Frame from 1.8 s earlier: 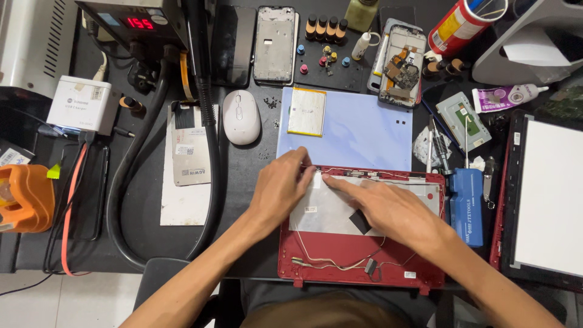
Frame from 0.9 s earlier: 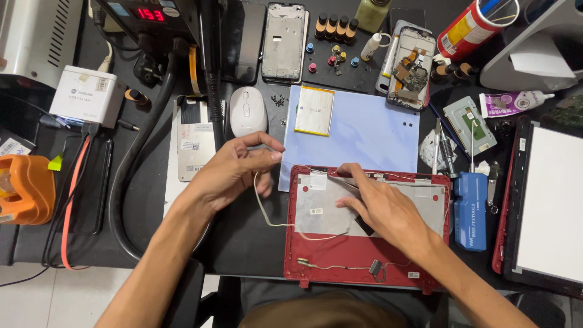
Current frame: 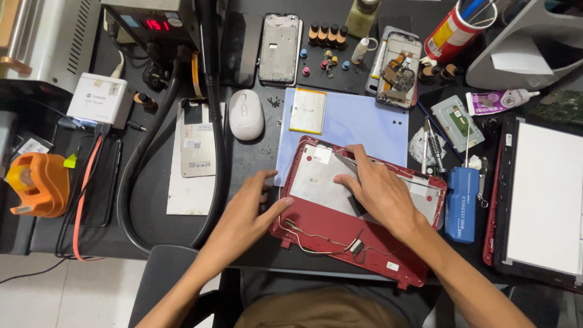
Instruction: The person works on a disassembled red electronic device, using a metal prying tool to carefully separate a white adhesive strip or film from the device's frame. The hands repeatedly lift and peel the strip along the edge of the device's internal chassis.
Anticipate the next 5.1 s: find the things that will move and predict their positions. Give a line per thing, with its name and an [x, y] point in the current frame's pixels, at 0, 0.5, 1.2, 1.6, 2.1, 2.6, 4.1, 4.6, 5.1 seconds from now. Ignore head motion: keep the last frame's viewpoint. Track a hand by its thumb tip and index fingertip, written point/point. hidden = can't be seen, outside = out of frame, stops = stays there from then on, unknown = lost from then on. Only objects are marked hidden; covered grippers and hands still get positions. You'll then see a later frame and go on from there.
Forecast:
red laptop lid with silver lining: [359, 211] [343, 221] [351, 240] [354, 237] [353, 238] [351, 239] stops
flat metal prying tool: [346, 164] [355, 163] [427, 166] [422, 164] [415, 163] stops
thin white cable: [280, 208] [284, 231] [295, 196] [302, 176] [298, 182] stops
left hand: [290, 202]/[272, 172] [304, 181]/[291, 145] [353, 191]/[359, 156] [380, 175]/[379, 167] [375, 169]/[374, 163] [381, 166]/[377, 160] [383, 169]/[380, 164] [386, 168]/[383, 164] [382, 164]/[382, 160]
right hand: [336, 177]/[352, 149] [337, 184]/[373, 170] [418, 177]/[413, 173] [403, 167]/[403, 168] [396, 168]/[400, 168] [391, 173]/[394, 166] [391, 172]/[388, 170] stops

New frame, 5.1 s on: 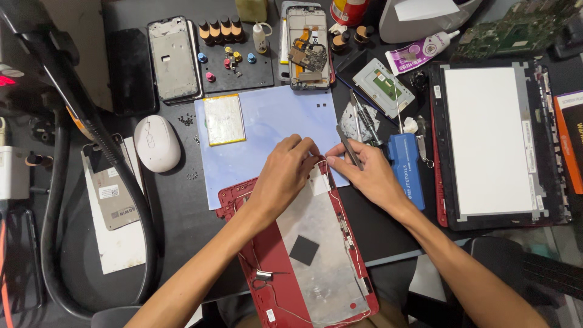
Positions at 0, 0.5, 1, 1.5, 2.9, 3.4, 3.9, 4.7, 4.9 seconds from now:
left hand: [315, 158]/[314, 154] [313, 169]/[319, 161] [313, 165]/[313, 160] [316, 169]/[315, 160] [315, 173]/[324, 156] [299, 167]/[308, 148] [294, 168]/[312, 151] [310, 167]/[318, 153] [311, 170]/[319, 154]
right hand: [329, 161]/[330, 160] [332, 164]/[333, 161] [329, 182]/[341, 171] [329, 181]/[344, 173] [328, 179]/[343, 171] [329, 178]/[345, 171] [332, 165]/[344, 165] [332, 161]/[332, 159] [334, 163]/[332, 158]

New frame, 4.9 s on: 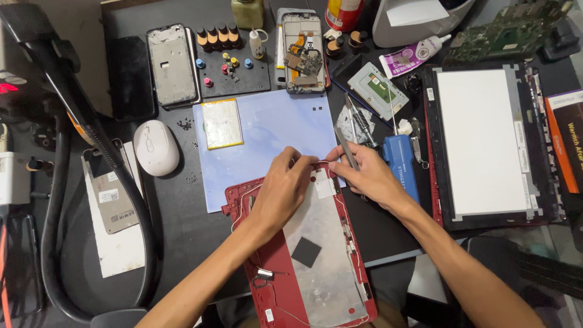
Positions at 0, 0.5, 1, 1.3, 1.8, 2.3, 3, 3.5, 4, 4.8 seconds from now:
flat metal prying tool: [347, 149] [350, 150] [345, 156] [346, 156] [342, 163] [336, 175] [345, 169] [349, 163] [357, 168] [324, 189]
left hand: [307, 174]/[315, 158] [308, 177]/[315, 162] [312, 180]/[312, 171] [312, 181]/[311, 173] [314, 176]/[311, 170] [312, 178]/[310, 169] [311, 172]/[309, 165] [307, 175]/[304, 167] [296, 181]/[294, 173] [298, 185]/[293, 180]
right hand: [330, 167]/[328, 162] [334, 162]/[331, 161] [330, 166]/[333, 158] [331, 165]/[333, 157] [332, 172]/[332, 165] [336, 181]/[327, 163] [333, 178]/[338, 158] [338, 169]/[344, 159] [340, 167]/[359, 177] [321, 197]/[313, 170]

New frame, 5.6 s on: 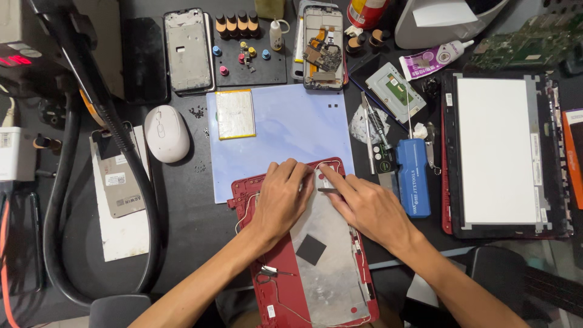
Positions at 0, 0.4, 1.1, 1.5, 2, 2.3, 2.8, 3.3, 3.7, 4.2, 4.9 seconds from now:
flat metal prying tool: [330, 190] [329, 189] [336, 186] [336, 186] [336, 187] [337, 188] [337, 187] [336, 183] [336, 184] [338, 181] hidden

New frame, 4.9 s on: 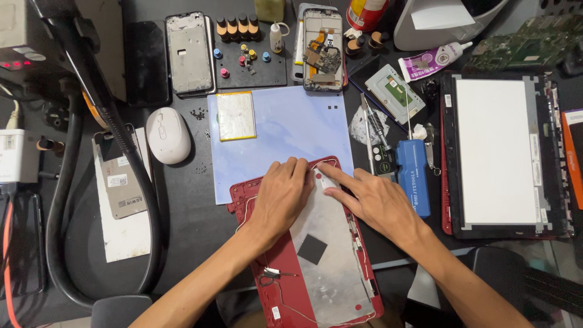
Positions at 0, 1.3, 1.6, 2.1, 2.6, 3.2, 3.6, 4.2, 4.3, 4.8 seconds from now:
thin white cable: [247, 203] [323, 160] [252, 207] [255, 208] [255, 215] [252, 210] stops
left hand: [309, 176]/[302, 175] [297, 177]/[304, 163] [309, 174]/[302, 174] [306, 184]/[308, 178] [309, 186]/[309, 176] [306, 180]/[304, 174] [309, 175]/[303, 171] stops

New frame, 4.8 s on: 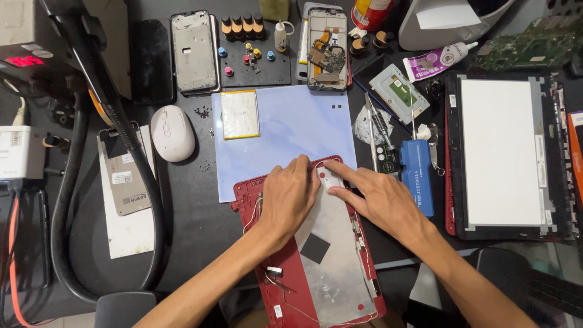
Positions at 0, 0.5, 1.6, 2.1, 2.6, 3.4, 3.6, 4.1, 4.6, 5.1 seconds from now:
thin white cable: [256, 205] [260, 207] [259, 213] [261, 216] [261, 217] [318, 166] [313, 167] [314, 167] [316, 166] [303, 170]
left hand: [315, 172]/[307, 172] [318, 175]/[314, 173] [301, 198]/[311, 163] [301, 203]/[314, 164] [300, 200]/[310, 166] [292, 199]/[302, 173] [290, 196]/[296, 185] [304, 172]/[293, 175] [304, 170]/[293, 173] [289, 174]/[278, 177]

